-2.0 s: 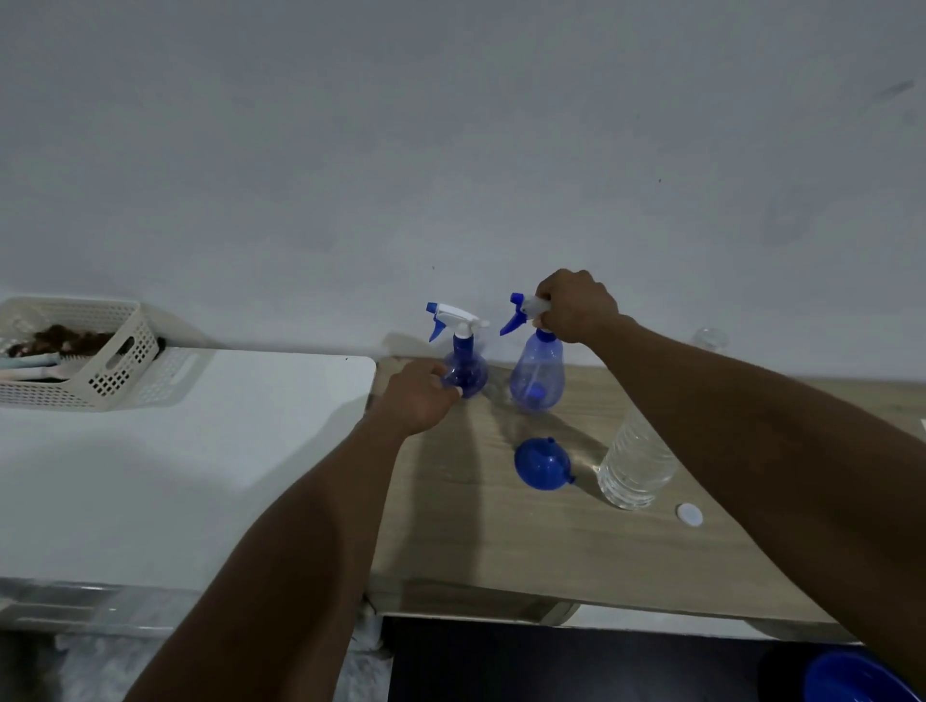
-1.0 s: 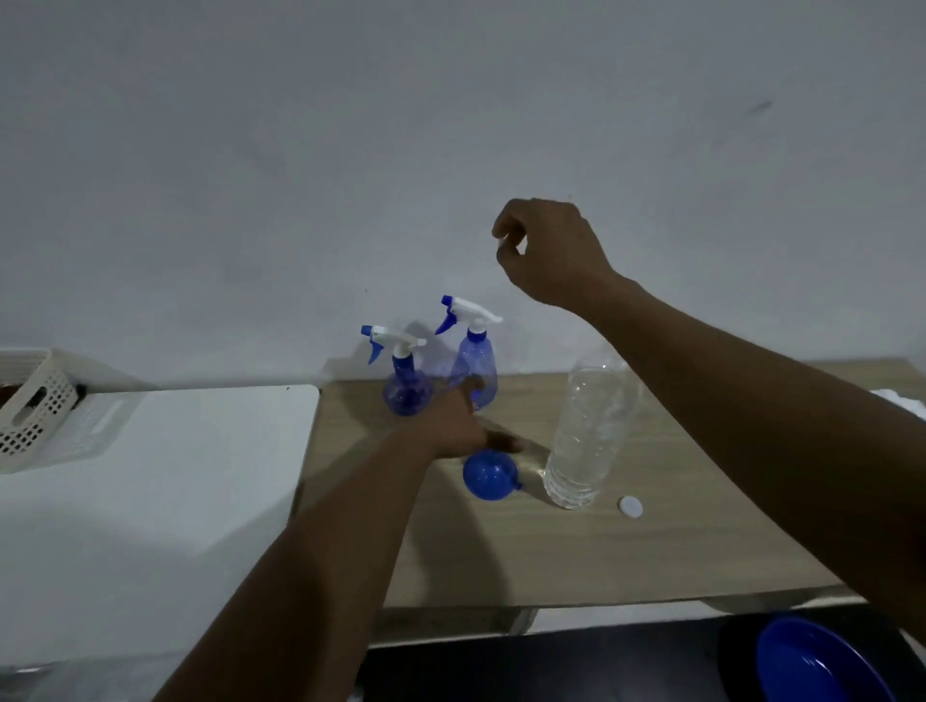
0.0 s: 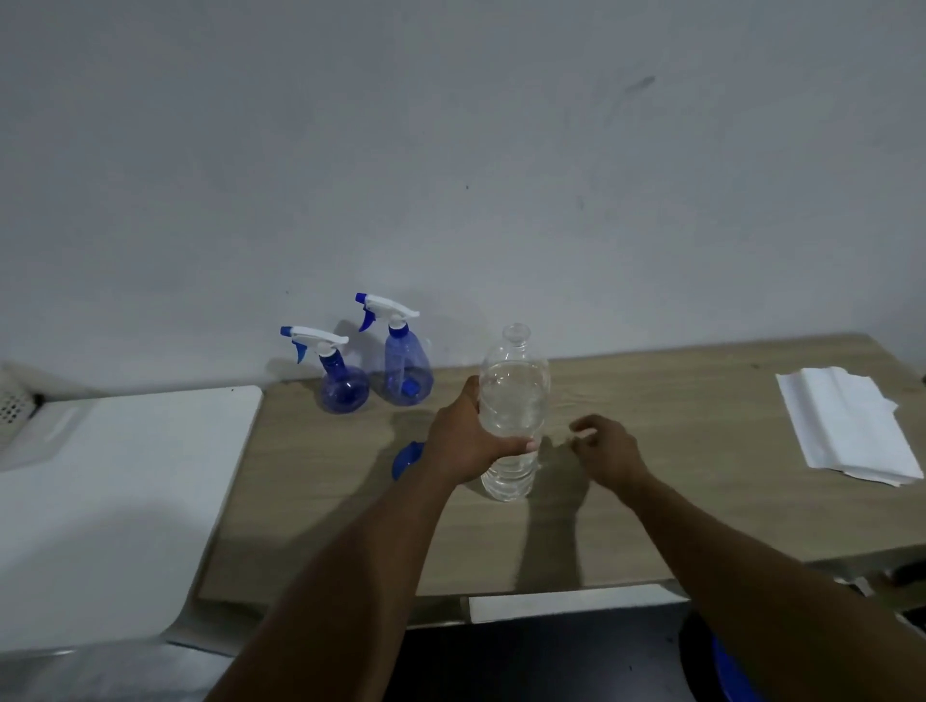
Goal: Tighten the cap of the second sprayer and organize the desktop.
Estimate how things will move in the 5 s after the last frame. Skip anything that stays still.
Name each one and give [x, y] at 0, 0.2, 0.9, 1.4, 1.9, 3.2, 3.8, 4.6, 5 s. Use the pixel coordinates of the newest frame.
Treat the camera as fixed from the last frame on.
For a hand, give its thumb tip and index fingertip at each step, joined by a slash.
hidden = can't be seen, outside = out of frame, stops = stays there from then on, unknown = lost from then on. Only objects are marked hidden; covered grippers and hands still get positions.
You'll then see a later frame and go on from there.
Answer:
clear plastic water bottle: [512, 412] [534, 408] [561, 403] [558, 405] [553, 406] [558, 408] [550, 318] [543, 317] [543, 321]
white bottle cap: [577, 439] [572, 286] [569, 309] [566, 327] [560, 328] [572, 328] [563, 226] [555, 234] [554, 238]
blue plastic funnel: [407, 462] [407, 462] [407, 462] [407, 462] [407, 462] [431, 464] [466, 391] [473, 385] [454, 381]
left hand: [542, 447]/[499, 383] [568, 443]/[521, 381] [595, 431]/[546, 372] [590, 435]/[547, 377] [584, 436]/[540, 382] [418, 454]/[419, 435] [450, 370]/[452, 368] [471, 354]/[463, 341] [538, 357]/[536, 348]
right hand: [571, 441]/[571, 433] [576, 280]/[563, 285] [535, 333]/[594, 313] [543, 332]/[580, 321] [530, 353]/[553, 331] [537, 360]/[555, 339] [529, 244]/[550, 241] [520, 260]/[554, 239] [620, 305]/[635, 310]

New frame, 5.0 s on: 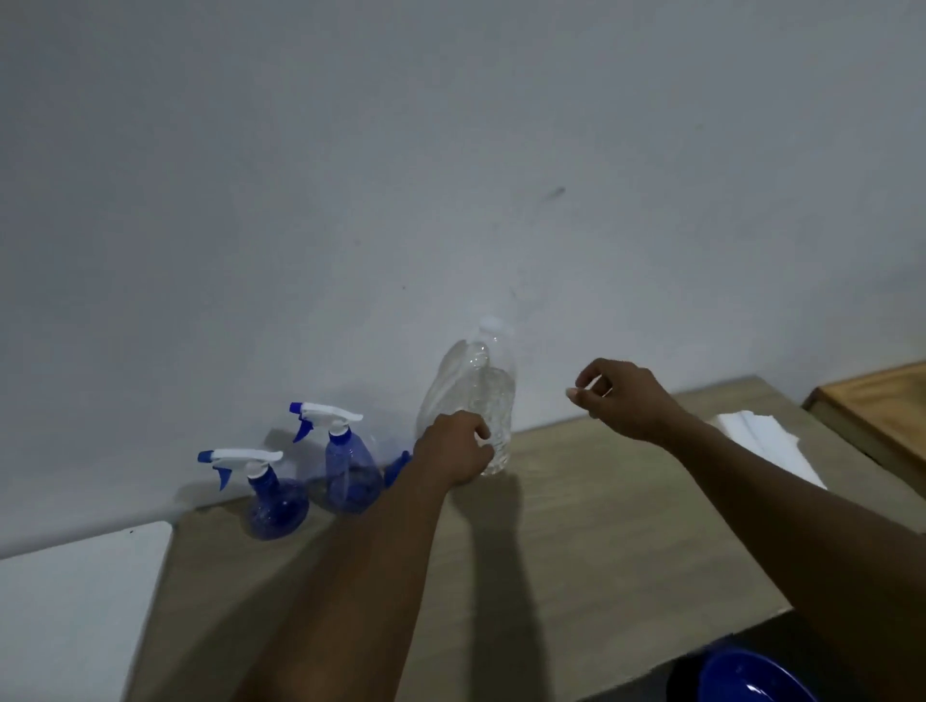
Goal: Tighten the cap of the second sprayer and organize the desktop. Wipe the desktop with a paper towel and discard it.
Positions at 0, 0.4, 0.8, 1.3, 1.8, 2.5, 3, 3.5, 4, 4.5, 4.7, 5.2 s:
white paper towel sheet: hidden hidden hidden [780, 451] [769, 456] [782, 443] [782, 437] [774, 434] [775, 431] [775, 418] [785, 417] [756, 402]
left hand: [493, 448]/[489, 437] [650, 501]/[643, 490] [788, 503]/[764, 481] [802, 506]/[767, 466] [753, 497]/[751, 498] [762, 458]/[767, 450] [766, 448]/[763, 433] [757, 448]/[752, 432] [755, 438]/[749, 423] [763, 419]/[757, 405] [771, 410]/[768, 395] [749, 374]/[738, 366]
right hand: [567, 391]/[581, 393] [751, 516]/[763, 520] [867, 479]/[861, 477] [838, 449]/[825, 450] [823, 447]/[815, 455] [834, 436]/[813, 438] [837, 444]/[832, 445] [856, 450]/[839, 460] [843, 438]/[824, 452] [835, 443]/[814, 457] [832, 441]/[817, 458] [828, 438]/[812, 457]

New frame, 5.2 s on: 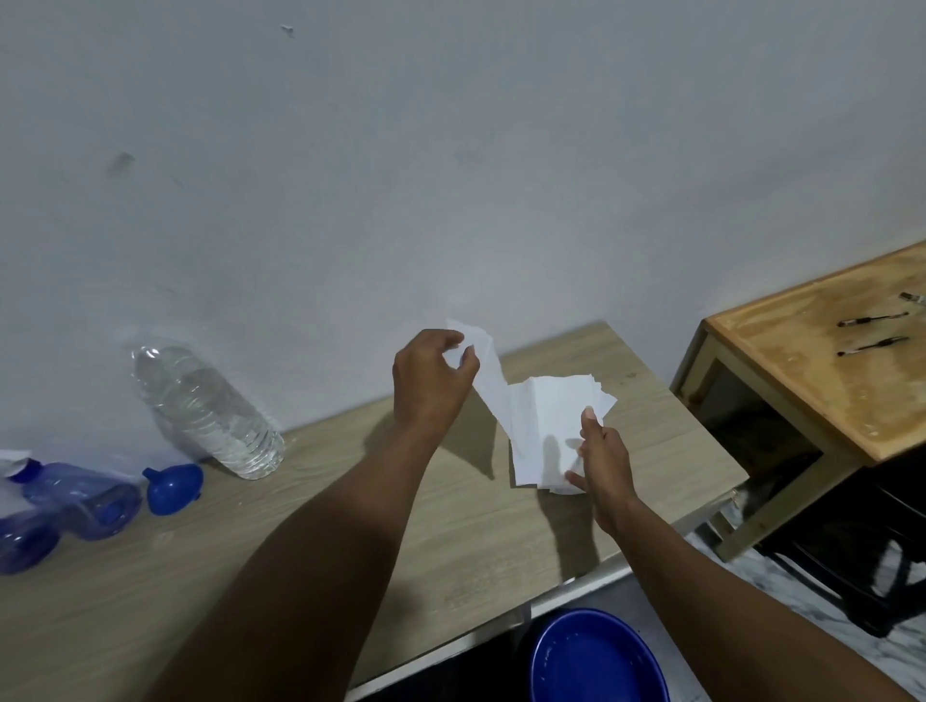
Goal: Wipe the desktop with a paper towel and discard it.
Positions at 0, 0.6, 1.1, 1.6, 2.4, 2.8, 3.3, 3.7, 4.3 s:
white paper towel sheet: [489, 379] [386, 444] [225, 519] [77, 607] [7, 694] [59, 672] [47, 698] outside outside
left hand: [467, 350]/[459, 340] [348, 416]/[362, 373] [138, 514]/[146, 489] [15, 630]/[62, 598] outside outside outside outside outside
right hand: [590, 409]/[582, 430] [437, 432]/[442, 408] [238, 479]/[241, 471] [88, 539]/[102, 512] [44, 652]/[62, 627] [78, 652]/[91, 612] [80, 651]/[93, 641] [30, 671]/[43, 668] [35, 659]/[31, 652]

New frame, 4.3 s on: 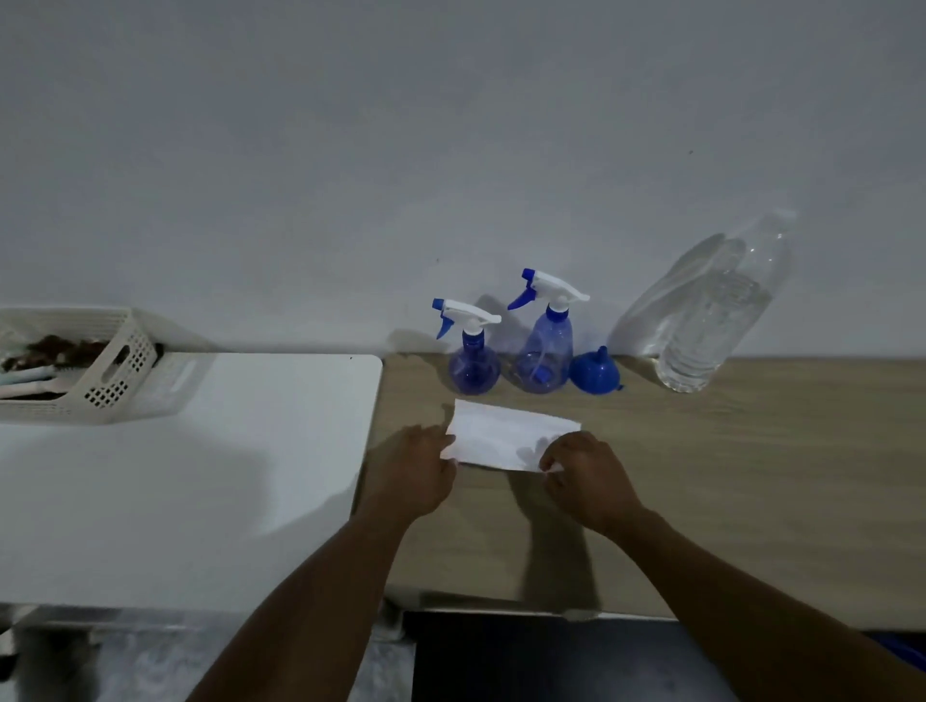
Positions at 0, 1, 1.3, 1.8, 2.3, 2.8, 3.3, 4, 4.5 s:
white paper towel sheet: [509, 437] [503, 436] [514, 431] [522, 414] [685, 439] [793, 453] [691, 497] [406, 490] [623, 535]
left hand: [452, 458]/[447, 437] [423, 501]/[398, 456] [449, 485]/[438, 500] [484, 487]/[474, 512] [606, 495]/[598, 480] [627, 516]/[594, 476] [483, 528]/[461, 478] [341, 509]/[334, 497] [556, 572]/[536, 556]
right hand: [552, 478]/[544, 471] [461, 448]/[449, 418] [464, 454]/[447, 424] [522, 448]/[511, 415] [685, 436]/[684, 405] [752, 451]/[764, 427] [619, 481]/[674, 486] [386, 552]/[382, 504] [618, 606]/[598, 545]

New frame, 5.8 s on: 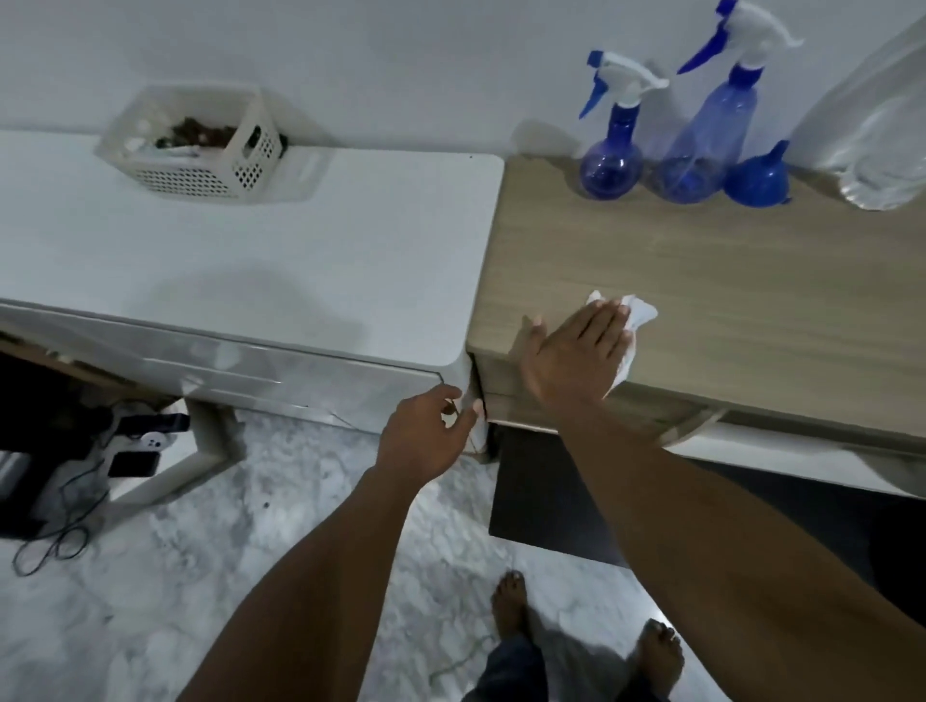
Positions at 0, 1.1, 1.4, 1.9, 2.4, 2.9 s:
white paper towel sheet: [622, 326] [690, 450] outside outside outside outside
left hand: [481, 400]/[463, 395] [535, 457]/[514, 445] [881, 448]/[831, 428] outside outside outside
right hand: [543, 319]/[605, 308] [691, 434]/[674, 432] outside outside outside outside

